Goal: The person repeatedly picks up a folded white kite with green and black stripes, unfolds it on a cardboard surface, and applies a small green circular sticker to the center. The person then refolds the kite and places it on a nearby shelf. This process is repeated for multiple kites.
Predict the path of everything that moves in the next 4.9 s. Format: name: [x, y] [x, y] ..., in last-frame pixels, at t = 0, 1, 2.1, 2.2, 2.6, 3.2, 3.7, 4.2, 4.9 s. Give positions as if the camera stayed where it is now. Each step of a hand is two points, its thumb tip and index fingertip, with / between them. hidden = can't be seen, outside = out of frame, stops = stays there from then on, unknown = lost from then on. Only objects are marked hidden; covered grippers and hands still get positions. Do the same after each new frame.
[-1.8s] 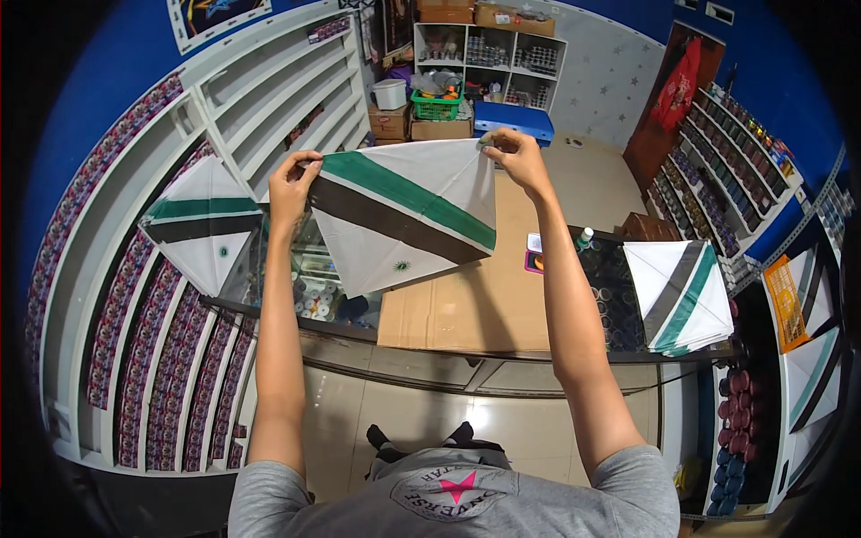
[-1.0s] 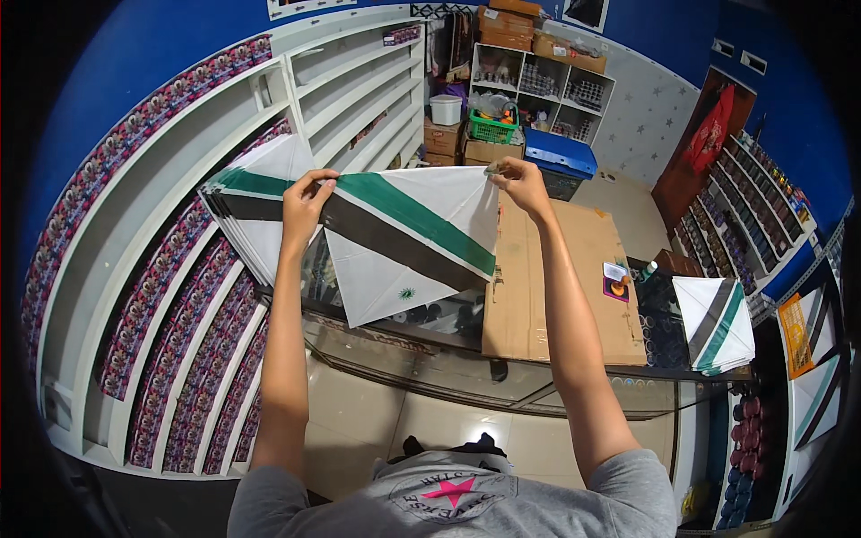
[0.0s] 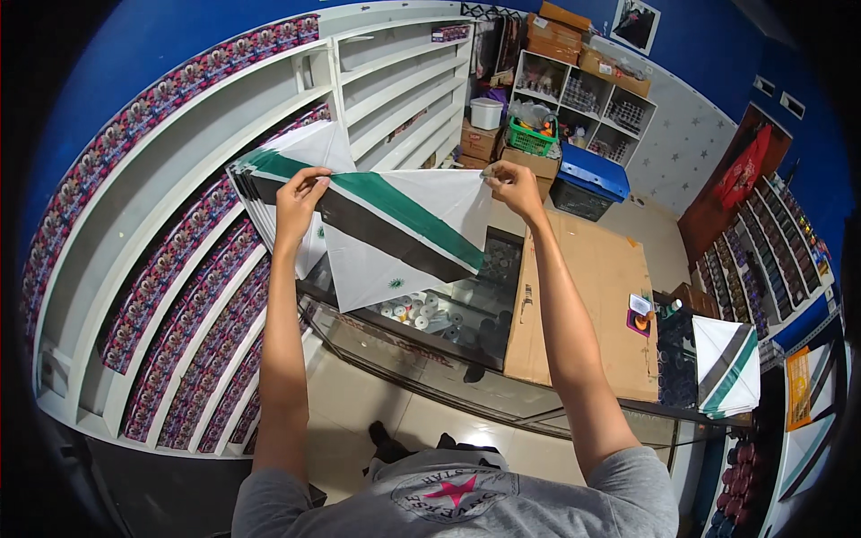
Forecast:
white kite with green and black stripes: [400, 234] [333, 217] [311, 199] [309, 200] [308, 200] [307, 191] stops
left hand: [326, 181]/[328, 172] [263, 173]/[265, 168] [260, 178]/[261, 172] [259, 179]/[259, 173] [258, 181]/[258, 172] [262, 182]/[262, 169] [281, 194]/[281, 182] [342, 245]/[346, 235] [465, 376]/[468, 375]
right hand: [488, 181]/[486, 173] [401, 157]/[402, 151] [355, 134]/[354, 131] [352, 134]/[350, 130] [349, 138]/[349, 133] [374, 145]/[376, 139] [418, 180]/[423, 173] [470, 269]/[478, 259] [542, 443]/[547, 441]

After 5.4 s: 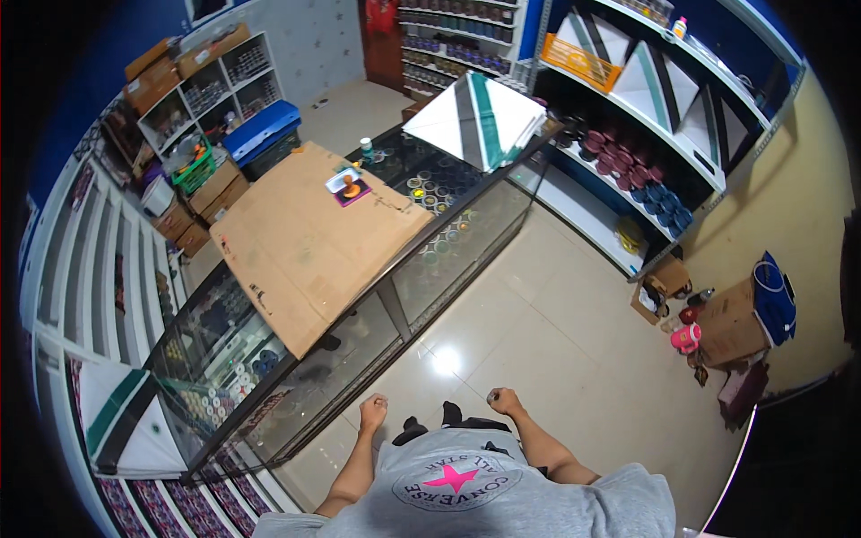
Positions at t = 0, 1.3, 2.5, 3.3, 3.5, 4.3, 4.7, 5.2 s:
left hand: [383, 402]/[385, 400] [439, 370]/[441, 370] [447, 340]/[447, 337] [480, 291]/[481, 288] [493, 243]/[491, 240] [469, 98]/[467, 87] [460, 111]/[454, 99] [446, 164]/[435, 146]
right hand: [490, 402]/[489, 400] [529, 377]/[527, 378] [538, 342]/[532, 342] [551, 267]/[547, 268] [545, 226]/[544, 225] [540, 96]/[543, 88] [531, 105]/[532, 95] [526, 117]/[526, 106]

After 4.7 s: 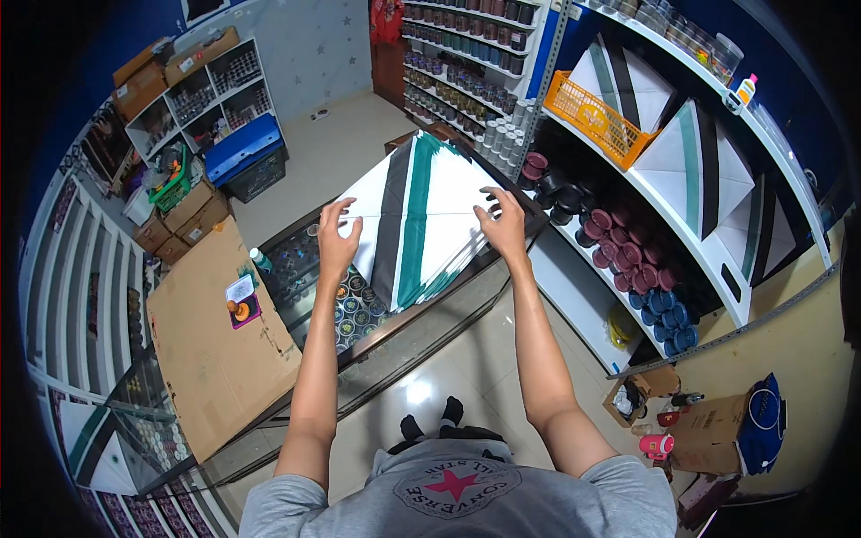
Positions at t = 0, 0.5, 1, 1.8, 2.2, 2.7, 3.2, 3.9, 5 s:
white kite with green and black stripes: [405, 215] [404, 216] [400, 215] [405, 209] [405, 212] [383, 219] [346, 245] [311, 284] [209, 353]
left hand: [360, 222]/[355, 202] [368, 267]/[359, 239] [370, 272]/[361, 244] [336, 238]/[327, 225] [304, 224]/[301, 218] [263, 244]/[260, 237] [230, 282]/[228, 278] [203, 342]/[199, 339] [155, 410]/[152, 406]
right hand: [478, 211]/[484, 192] [477, 218]/[480, 201] [469, 214]/[469, 202] [482, 209]/[479, 199] [491, 213]/[490, 201] [474, 219]/[475, 206] [441, 230]/[440, 215] [405, 248]/[398, 237] [274, 315]/[267, 304]

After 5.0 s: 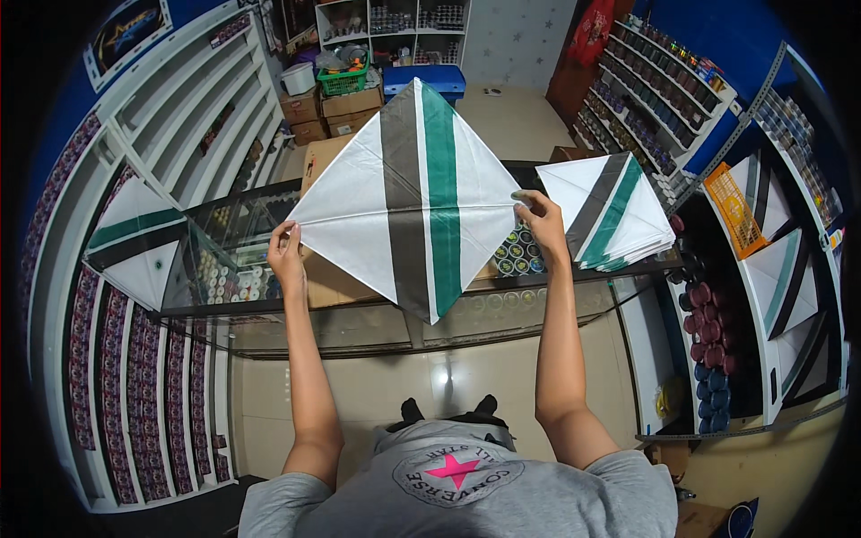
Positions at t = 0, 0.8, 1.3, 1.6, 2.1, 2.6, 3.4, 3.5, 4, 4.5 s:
white kite with green and black stripes: [421, 207] [413, 214] [401, 213] [374, 209] [334, 210] [331, 205] [352, 183] [355, 183] [352, 195] [346, 184]
left hand: [296, 227]/[293, 223] [294, 236]/[291, 230] [285, 241]/[281, 234] [264, 238]/[260, 232] [237, 236]/[234, 230] [236, 239]/[233, 233] [256, 232]/[252, 228] [258, 234]/[254, 228] [267, 218]/[270, 204] [266, 205]/[266, 194]
right hand: [517, 210]/[514, 199] [509, 212]/[506, 201] [499, 209]/[495, 199] [474, 203]/[470, 192] [431, 204]/[429, 192] [425, 199]/[429, 182] [416, 215]/[415, 200] [420, 214]/[418, 200] [426, 216]/[422, 204] [425, 209]/[422, 197]

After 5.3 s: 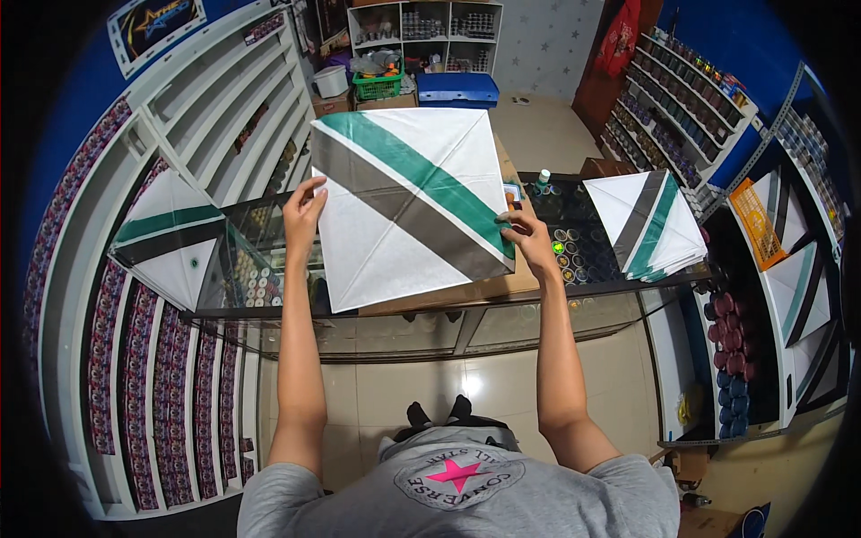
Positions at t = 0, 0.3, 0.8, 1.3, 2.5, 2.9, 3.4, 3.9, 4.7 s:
white kite with green and black stripes: [413, 198] [403, 207] [398, 203] [406, 223] [396, 212] stops
stamp with orange wooden handle: [511, 202] [511, 202] [511, 202] [511, 202] [511, 202] [511, 202] [506, 205] [503, 209] [443, 228]
left hand: [325, 192]/[324, 181] [315, 158]/[316, 152] [300, 169]/[299, 163] [305, 212]/[299, 201] [313, 227]/[312, 219] [323, 232]/[321, 223] [321, 238]/[314, 225] [395, 242]/[390, 227] [396, 242]/[391, 228]
right hand: [503, 234]/[499, 220] [498, 238]/[494, 223] [506, 245]/[502, 228] [518, 242]/[513, 228] [481, 197]/[475, 193] [480, 194]/[478, 190] [506, 204]/[517, 196] [505, 210]/[506, 202] [445, 229]/[446, 221]

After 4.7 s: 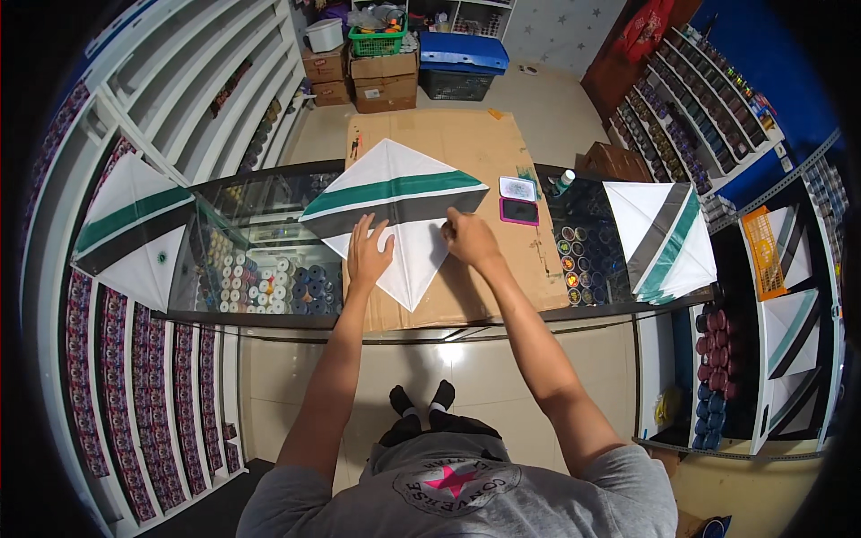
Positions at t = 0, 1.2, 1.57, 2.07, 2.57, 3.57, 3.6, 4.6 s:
white kite with green and black stripes: [397, 204] [397, 204] [397, 204] [397, 204] [397, 204] [398, 205] [398, 201] [400, 144]
stamp with orange wooden handle: [449, 233] [424, 235] [494, 203] [519, 205] [522, 205] stops
right hand: [450, 230]/[452, 220] [427, 233]/[431, 226] [493, 202]/[497, 198] [519, 207]/[520, 200] [488, 188]/[493, 173] [479, 190]/[478, 179] [481, 187]/[480, 177] [519, 133]/[520, 119]

